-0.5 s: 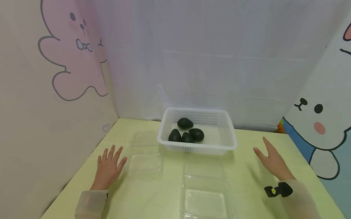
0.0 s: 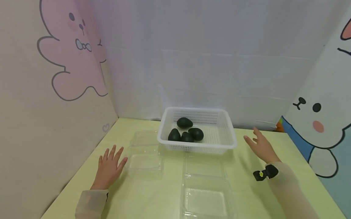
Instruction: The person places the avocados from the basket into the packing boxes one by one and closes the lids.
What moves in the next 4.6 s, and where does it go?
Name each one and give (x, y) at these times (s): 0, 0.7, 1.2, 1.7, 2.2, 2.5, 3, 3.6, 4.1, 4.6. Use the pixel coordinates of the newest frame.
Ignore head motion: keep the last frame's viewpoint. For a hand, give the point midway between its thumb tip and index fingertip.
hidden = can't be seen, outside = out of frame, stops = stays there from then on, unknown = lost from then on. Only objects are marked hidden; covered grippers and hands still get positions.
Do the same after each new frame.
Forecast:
left hand: (124, 154) (126, 154) (126, 154) (128, 155) (135, 155) (139, 152) (149, 147) (160, 140) (166, 136) (174, 133)
right hand: (248, 131) (233, 125) (230, 127) stops

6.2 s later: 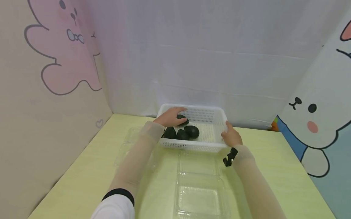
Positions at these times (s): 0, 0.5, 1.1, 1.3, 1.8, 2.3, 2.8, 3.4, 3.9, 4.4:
left hand: (186, 114) (190, 115) (199, 117) (200, 118) (201, 121) (201, 123) (200, 125) (200, 129) (198, 132) (198, 133)

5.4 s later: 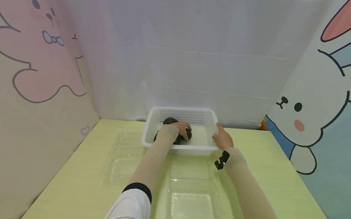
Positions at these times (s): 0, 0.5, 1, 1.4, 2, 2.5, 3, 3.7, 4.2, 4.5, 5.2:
dark green avocado: (185, 134) (185, 133) (187, 132) (187, 129) (186, 126) (185, 125) (185, 126) (186, 126) (186, 128) (187, 131) (187, 132)
left hand: (190, 135) (189, 134) (190, 132) (191, 130) (189, 127) (190, 125) (189, 127) (190, 127) (190, 129) (191, 131) (191, 134)

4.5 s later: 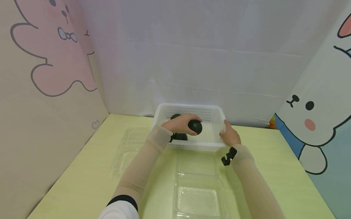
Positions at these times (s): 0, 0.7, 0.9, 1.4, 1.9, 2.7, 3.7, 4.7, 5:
dark green avocado: (195, 127) (195, 129) (195, 130) (194, 132) (192, 136) (192, 141) (190, 146) (188, 152) (190, 155)
left hand: (199, 128) (199, 131) (199, 132) (198, 134) (196, 136) (197, 142) (194, 147) (193, 154) (194, 157)

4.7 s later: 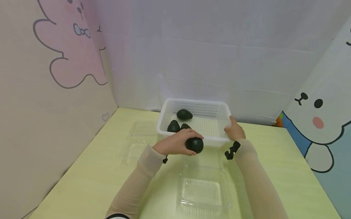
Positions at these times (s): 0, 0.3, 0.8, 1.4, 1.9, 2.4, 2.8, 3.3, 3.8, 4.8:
dark green avocado: (194, 145) (196, 148) (196, 152) (196, 154) (196, 157) (197, 162) (198, 164) (198, 166) (199, 170) (200, 177)
left hand: (198, 147) (199, 150) (200, 154) (200, 157) (200, 159) (201, 165) (201, 167) (202, 169) (202, 173) (203, 181)

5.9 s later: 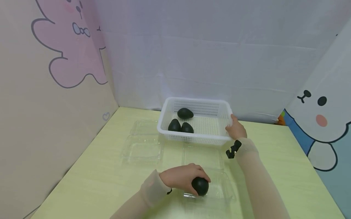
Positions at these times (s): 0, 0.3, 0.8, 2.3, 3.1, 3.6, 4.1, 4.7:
left hand: (203, 190) (201, 194) (201, 196) (204, 183) (200, 161) (199, 150) (197, 144) (195, 138)

